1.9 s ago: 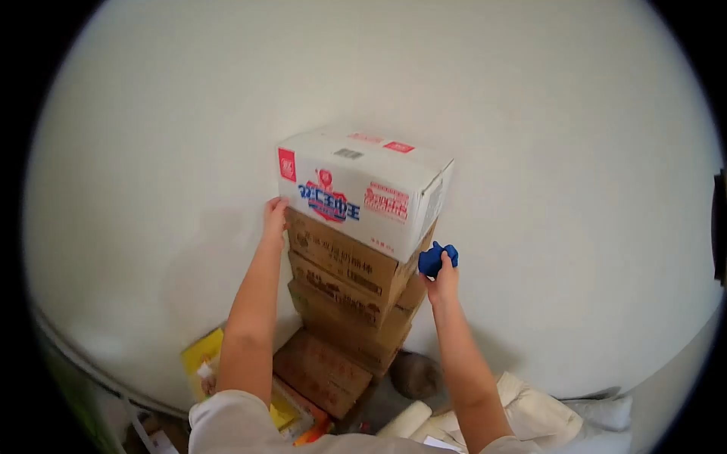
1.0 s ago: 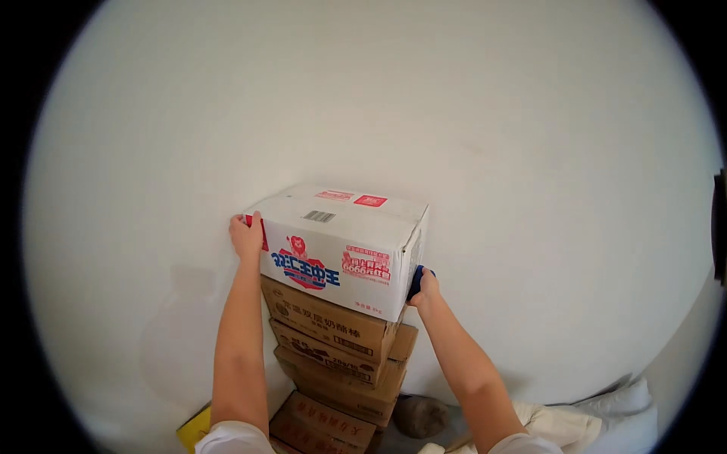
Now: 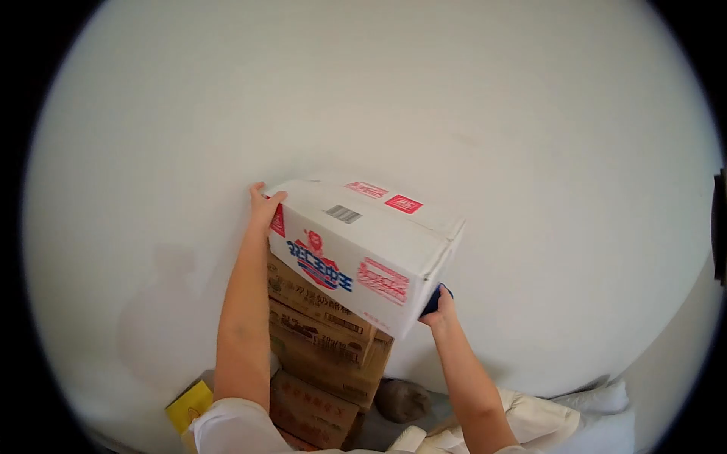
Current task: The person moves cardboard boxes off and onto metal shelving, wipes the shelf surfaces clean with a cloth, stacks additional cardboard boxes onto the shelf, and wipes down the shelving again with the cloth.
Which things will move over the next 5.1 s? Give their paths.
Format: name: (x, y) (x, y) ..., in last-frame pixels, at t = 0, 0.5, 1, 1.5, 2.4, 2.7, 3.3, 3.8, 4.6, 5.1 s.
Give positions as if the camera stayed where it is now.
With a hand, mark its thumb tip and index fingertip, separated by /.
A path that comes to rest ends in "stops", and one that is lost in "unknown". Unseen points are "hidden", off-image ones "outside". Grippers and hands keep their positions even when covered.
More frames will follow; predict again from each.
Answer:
white cardboard box with red and blue print: (363, 250) (312, 249) outside outside hidden hidden hidden hidden outside outside
blue cloth: (434, 299) hidden hidden hidden hidden hidden hidden hidden hidden outside
left hand: (281, 189)/(269, 187) (204, 204)/(207, 204) outside unknown
right hand: (438, 284)/(422, 279) (414, 282)/(398, 275) outside outside outside outside unknown

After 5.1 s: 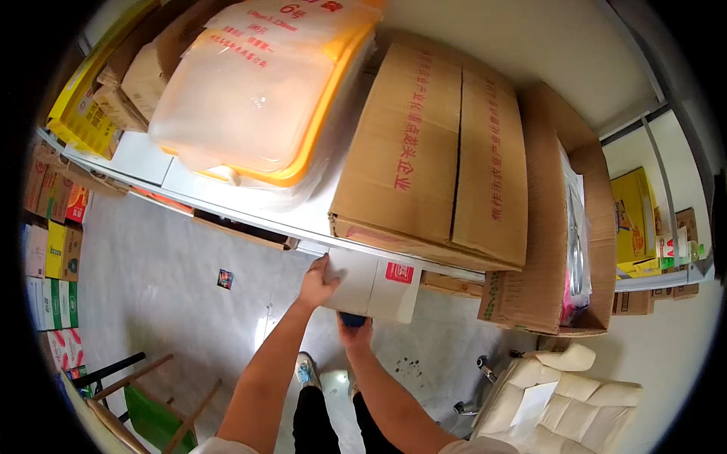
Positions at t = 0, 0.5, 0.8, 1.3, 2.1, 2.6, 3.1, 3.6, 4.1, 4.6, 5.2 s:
white cardboard box with red and blue print: (371, 286) (374, 260) stops
blue cloth: (353, 319) (383, 283) (405, 335) (534, 412) outside outside outside outside outside outside hidden
left hand: (339, 279)/(324, 255) (307, 360)/(303, 351) (311, 396)/(311, 389) outside outside unknown
right hand: (369, 309)/(361, 299) (395, 278)/(389, 269) (408, 336)/(405, 326) (539, 417)/(537, 402) outside outside outside outside outside outside unknown

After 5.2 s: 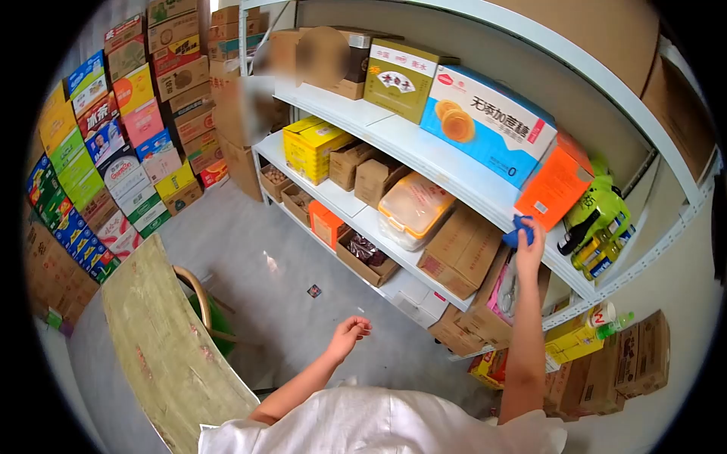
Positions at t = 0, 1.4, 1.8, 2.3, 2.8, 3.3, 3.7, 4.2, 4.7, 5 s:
blue cloth: (519, 233) (477, 161) (452, 137) (489, 52) (492, 70) (490, 66) (487, 56) (472, 52) (441, 43) hidden
blue and white bread box: (486, 125) (486, 125) (486, 125) (484, 105) (491, 121) (492, 118) (490, 111) (478, 117) (462, 125) (404, 138)
left hand: (362, 325)/(368, 324) (395, 243)/(400, 244) (407, 204)/(412, 205) (409, 139)/(414, 140) (386, 135)/(391, 136) (380, 128)/(385, 129) (385, 97)/(390, 99) (396, 87)/(407, 93) (361, 103)/(379, 112) (303, 142)/(315, 149)
right hand: (523, 232)/(524, 224) (458, 168)/(471, 157) (434, 142)/(443, 135) (486, 55)/(488, 49) (486, 68)/(496, 71) (480, 65)/(491, 70) (472, 54)/(489, 61) (458, 50)/(475, 60) (423, 46)/(444, 52) (343, 60)/(368, 64)

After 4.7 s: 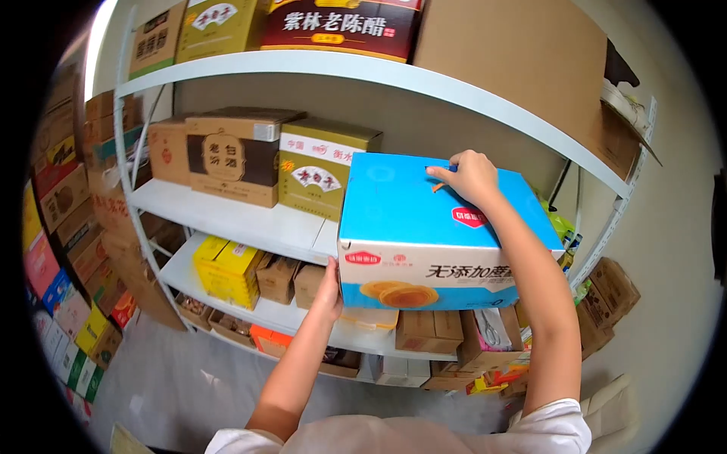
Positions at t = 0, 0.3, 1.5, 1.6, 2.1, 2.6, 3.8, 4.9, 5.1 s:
blue cloth: (453, 168) hidden hidden hidden hidden hidden hidden (234, 251) (224, 249)
blue and white bread box: (437, 233) (392, 282) (117, 301) (126, 288) (156, 265) (162, 255) (161, 234) stops
yellow cardboard box: (228, 271) (228, 271) (228, 271) (228, 271) (228, 271) (228, 271) (228, 271) (214, 261) (204, 257)
left hand: (334, 257)/(354, 257) (284, 338)/(297, 334) (108, 358)/(114, 350) (110, 340)/(117, 333) (135, 297)/(151, 299) (146, 269)/(161, 280) (155, 238)/(161, 252) (188, 240)/(191, 244) (180, 238)/(182, 241)
right hand: (429, 175)/(453, 179) (365, 249)/(407, 248) (97, 286)/(107, 278) (105, 273)/(115, 266) (141, 244)/(150, 244) (156, 229)/(162, 228) (183, 221)/(188, 218) (228, 246)/(234, 248) (218, 245)/(222, 247)

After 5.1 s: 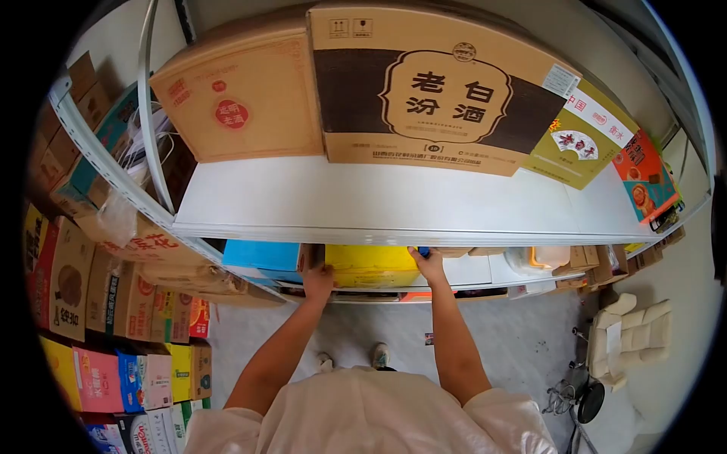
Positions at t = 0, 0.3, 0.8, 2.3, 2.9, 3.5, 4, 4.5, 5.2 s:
blue cloth: (424, 252) (403, 251) (396, 236) (525, 387) (531, 343) (604, 265) (639, 157) (632, 135) (629, 130)
yellow cardboard box: (370, 266) (351, 263) (346, 247) (351, 252) stops
olive-gold liquor box with white band: (579, 138) (579, 138) (579, 138) (579, 138) (579, 138) (579, 138) (587, 120) (574, 117) (569, 112)
left hand: (330, 266)/(331, 265) (309, 265)/(309, 267) (289, 243)/(292, 244) (524, 364)/(520, 365) (515, 312)/(510, 316) (562, 277)/(562, 275) (511, 142)/(485, 106) (539, 143)/(516, 100) unknown
right hand: (410, 249)/(413, 248) (389, 243)/(394, 243) (387, 232)/(398, 233) (526, 387)/(530, 383) (532, 343)/(535, 338) (610, 261)/(604, 269) (635, 157)/(657, 143) (631, 134)/(644, 114) (621, 133)/(643, 111)

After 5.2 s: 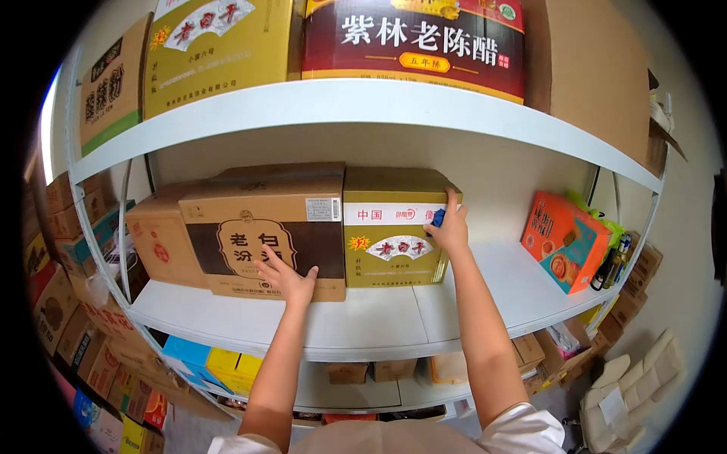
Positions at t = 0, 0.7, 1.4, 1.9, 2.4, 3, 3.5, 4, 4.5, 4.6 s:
blue cloth: (437, 219) (428, 278) (255, 369) hidden hidden hidden hidden (419, 371) (539, 405) (543, 401)
right hand: (429, 227)/(449, 189) (422, 280)/(452, 241) (254, 375)/(259, 370) (261, 376)/(263, 355) (260, 373)/(264, 351) (272, 357)/(279, 338) (286, 364)/(287, 340) (418, 380)/(426, 361) (532, 404)/(536, 402) (535, 400)/(540, 400)

